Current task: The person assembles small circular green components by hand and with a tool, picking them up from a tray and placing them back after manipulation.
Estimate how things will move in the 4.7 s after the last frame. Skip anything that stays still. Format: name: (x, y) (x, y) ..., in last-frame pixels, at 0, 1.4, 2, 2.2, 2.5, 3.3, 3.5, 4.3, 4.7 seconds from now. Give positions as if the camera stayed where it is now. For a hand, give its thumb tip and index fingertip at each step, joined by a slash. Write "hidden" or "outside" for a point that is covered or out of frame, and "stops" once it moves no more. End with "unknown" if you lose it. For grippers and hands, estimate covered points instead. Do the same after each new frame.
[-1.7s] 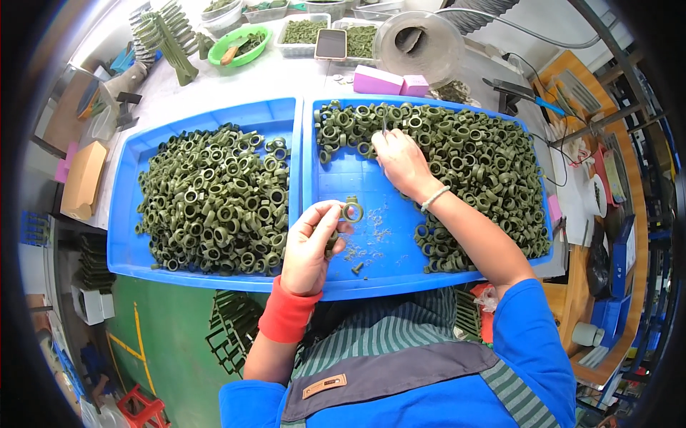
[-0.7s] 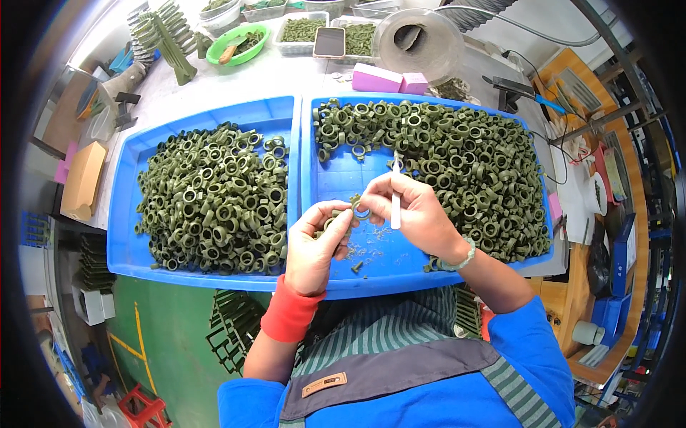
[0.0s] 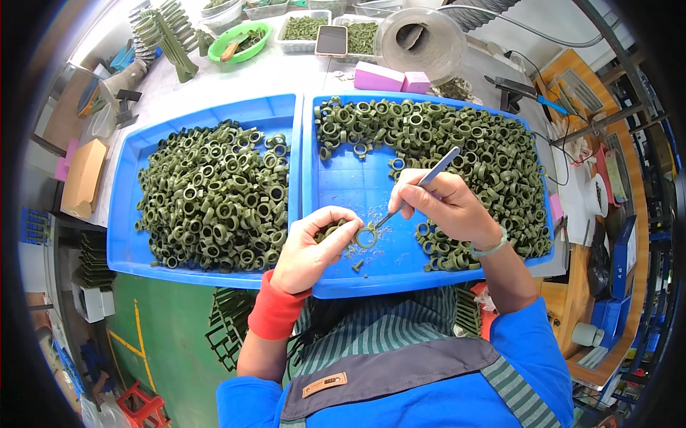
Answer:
metal scalpel: (420, 185) (396, 206) (376, 147) (368, 150) (389, 183) (408, 188) (403, 180) (371, 146) (392, 187)
handful of green plastic rings: (328, 230) (326, 225) (312, 231) (311, 235) (320, 231) (314, 224) (310, 225) hidden hidden
green plastic ring: (366, 236) (361, 211) (327, 207) (321, 223) hidden hidden hidden hidden hidden
green plastic ring: (360, 150) (360, 150) (360, 150) (357, 167) (352, 193) (364, 203) (358, 207) hidden hidden
left hand: (354, 227)/(359, 223) (346, 218)/(346, 202) (307, 203)/(319, 195) (304, 202)/(316, 197) (329, 202)/(339, 191) (349, 218)/(348, 203) (335, 212)/(335, 197) (307, 203)/(310, 182) (349, 201)/(355, 196)
right hand: (407, 193)/(394, 203) (373, 221)/(372, 203) (367, 161)/(371, 150) (361, 163)/(362, 153) (366, 193)/(367, 182) (383, 203)/(394, 194) (382, 191)/(391, 185) (369, 147)/(367, 141) (369, 192)/(375, 188)

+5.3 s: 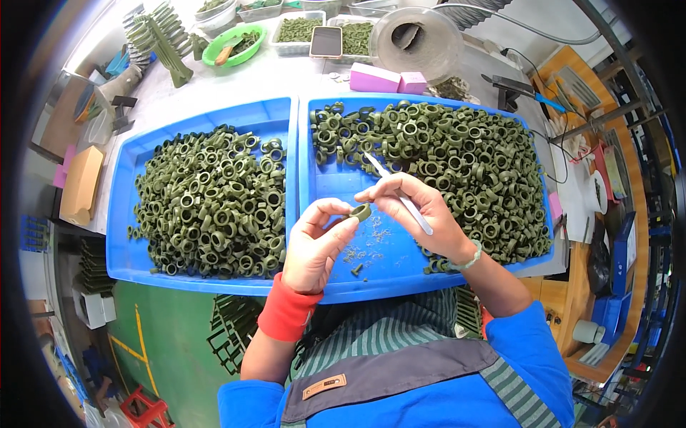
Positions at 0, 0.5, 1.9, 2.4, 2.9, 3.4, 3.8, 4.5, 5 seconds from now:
metal scalpel: (401, 195) (430, 182) (388, 173) (386, 217) (427, 189) (420, 218) (396, 214) (370, 169) (366, 180)
green plastic ring: (361, 212) (361, 216) (328, 221) hidden hidden hidden hidden hidden hidden
green plastic ring: hidden hidden hidden (353, 202) (360, 222) (356, 222) (358, 215) (354, 213) (320, 208)
left hand: (350, 224)/(348, 211) (344, 228)/(346, 212) (308, 205)/(325, 195) (340, 208)/(346, 199) (342, 220)/(347, 212) (339, 221)/(344, 211) (344, 226)/(347, 207) (341, 231)/(338, 211) (298, 203)/(310, 198)
right hand: (383, 202)/(375, 193) (420, 181)/(405, 191) (376, 182)/(385, 169) (373, 231)/(371, 222) (404, 203)/(394, 205) (393, 221)/(387, 224) (373, 226)/(370, 208) (374, 176)/(368, 169) (359, 182)/(359, 168)

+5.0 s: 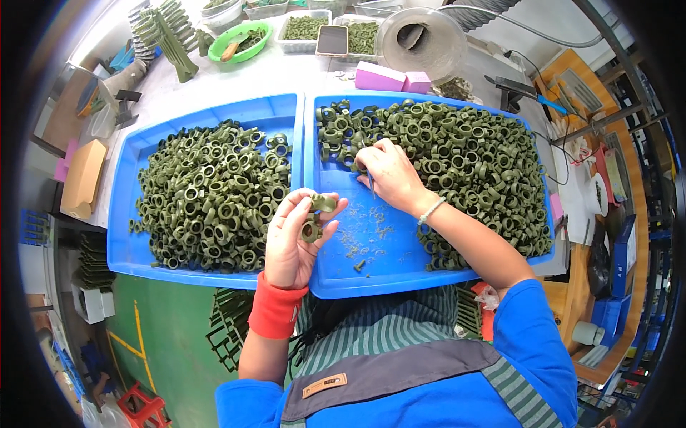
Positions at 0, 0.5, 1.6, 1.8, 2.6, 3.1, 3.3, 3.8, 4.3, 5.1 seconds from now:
metal scalpel: (370, 177) (387, 199) (418, 233) (430, 203) (407, 194) (414, 181) (389, 152) (392, 185) (394, 197) (369, 147)
green plastic ring: hidden (361, 201) (358, 210) (356, 207) (362, 207) (352, 205) (320, 201) hidden hidden hidden
left hand: (303, 198)/(314, 193) (343, 208)/(346, 195) (341, 213)/(344, 203) (342, 214)/(345, 201) (353, 225)/(349, 206) (338, 221)/(336, 199) (304, 203)/(319, 186) (337, 207)/(351, 201) (347, 216)/(346, 204) (201, 177)/(181, 157)
right hand: (363, 179)/(363, 165) (364, 215)/(370, 192) (381, 233)/(378, 226) (401, 196)/(387, 185) (378, 214)/(373, 187) (383, 184)/(379, 178) (373, 170)/(380, 156) (363, 213)/(373, 189) (370, 208)/(366, 197) (360, 164)/(363, 149)

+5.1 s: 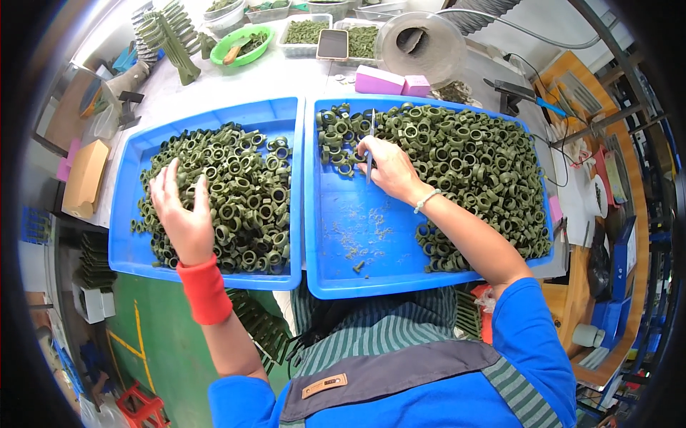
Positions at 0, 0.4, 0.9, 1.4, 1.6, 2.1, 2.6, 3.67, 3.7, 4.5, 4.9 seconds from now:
metal scalpel: (370, 150) (385, 181) (390, 193) (398, 193) (394, 192) (378, 165) (391, 185) (371, 152) (369, 153) (430, 191) (413, 194)
green plastic ring: hidden (344, 180) (357, 205) (352, 202) (352, 205) (323, 206) (324, 227) hidden hidden hidden hidden
green plastic ring: hidden hidden (369, 171) (369, 171) (369, 171) (363, 172) (355, 209) (328, 208) (326, 211) hidden hidden
green plastic ring: hidden hidden (344, 170) (344, 170) (344, 170) (344, 170) (344, 170) (344, 170) (344, 170) (343, 219) (347, 223)
left hand: (205, 177)/(186, 157) (320, 194)/(328, 182) (342, 209)/(345, 206) (341, 218)/(338, 206) (340, 219)/(339, 205) (309, 205)/(320, 191) (348, 221)/(349, 210) (313, 208)/(323, 192) (312, 207)/(323, 193) (327, 207)/(339, 203) (336, 213)/(342, 205)
right hand: (361, 166)/(365, 152) (359, 179)/(358, 174) (364, 197)/(362, 193) (371, 208)/(366, 193) (373, 201)/(370, 190) (367, 190)/(373, 173) (365, 209)/(366, 186) (356, 175)/(367, 162) (351, 176)/(363, 162) (386, 187)/(370, 171) (384, 208)/(378, 206)

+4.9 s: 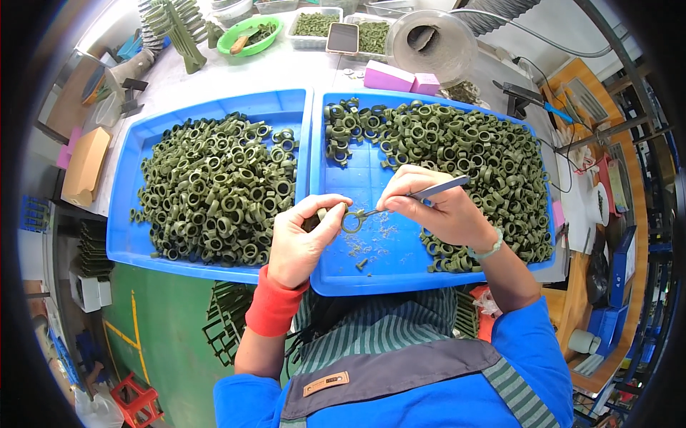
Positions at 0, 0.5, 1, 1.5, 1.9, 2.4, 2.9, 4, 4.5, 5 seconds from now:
metal scalpel: (420, 194) (405, 249) (400, 197) (410, 191) (369, 148) (379, 176) (386, 188) (385, 180) (350, 147) (386, 181)
green plastic ring: (352, 220) (347, 209) (357, 200) (358, 199) (311, 197) hidden hidden hidden hidden hidden
green plastic ring: hidden hidden hidden hidden hidden (351, 189) (347, 207) (357, 205) (313, 205) hidden
left hand: (340, 210)/(347, 202) (333, 202)/(340, 192) (338, 207)/(342, 191) (343, 215)/(344, 194) (292, 199)/(307, 187) (324, 197)/(331, 188) (333, 205)/(339, 194) (341, 217)/(344, 200) (291, 200)/(307, 187) (225, 177)/(211, 156)
right hand: (391, 207)/(385, 204) (366, 242)/(370, 232) (370, 209)/(368, 192) (377, 202)/(376, 188) (343, 170)/(359, 151) (355, 202)/(357, 175) (356, 224)/(365, 199) (362, 185)/(361, 178) (339, 166)/(346, 151) (369, 193)/(366, 179)

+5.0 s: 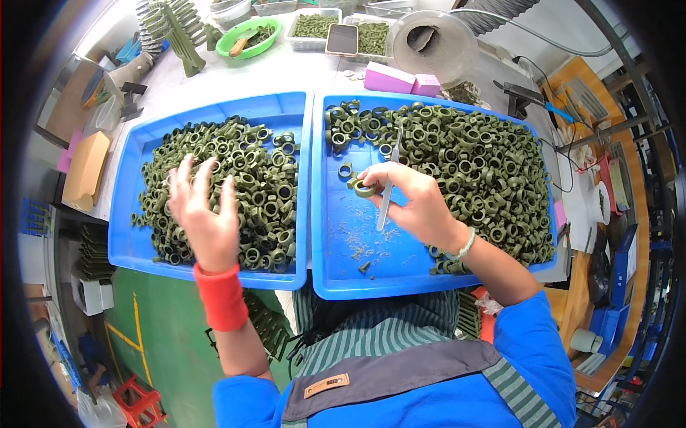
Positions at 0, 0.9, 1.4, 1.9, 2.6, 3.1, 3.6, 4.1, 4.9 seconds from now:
metal scalpel: (389, 184) (418, 191) (430, 205) (390, 209) (370, 168) (363, 192) (396, 203) (402, 204) (387, 181)
green plastic ring: (364, 187) (351, 224) (345, 209) (354, 207) (334, 205) (305, 219) hidden hidden hidden
green plastic ring: (345, 170) (345, 170) (345, 170) (345, 170) (345, 170) (352, 188) (360, 210) (361, 215) (323, 228)
left hand: (227, 181)/(213, 159) (341, 214)/(345, 203) (330, 209)/(332, 198) (339, 217)/(336, 194) (321, 215)/(318, 194) (296, 200)/(305, 190) (342, 214)/(345, 200) (339, 213)/(346, 199) (308, 204)/(322, 194)
right hand: (372, 196)/(369, 182) (394, 198)/(385, 204) (401, 209)/(380, 200) (365, 219)/(362, 201) (361, 175)/(361, 153) (353, 194)/(352, 185) (366, 227)/(377, 206) (375, 223)/(385, 215) (371, 194)/(378, 181)

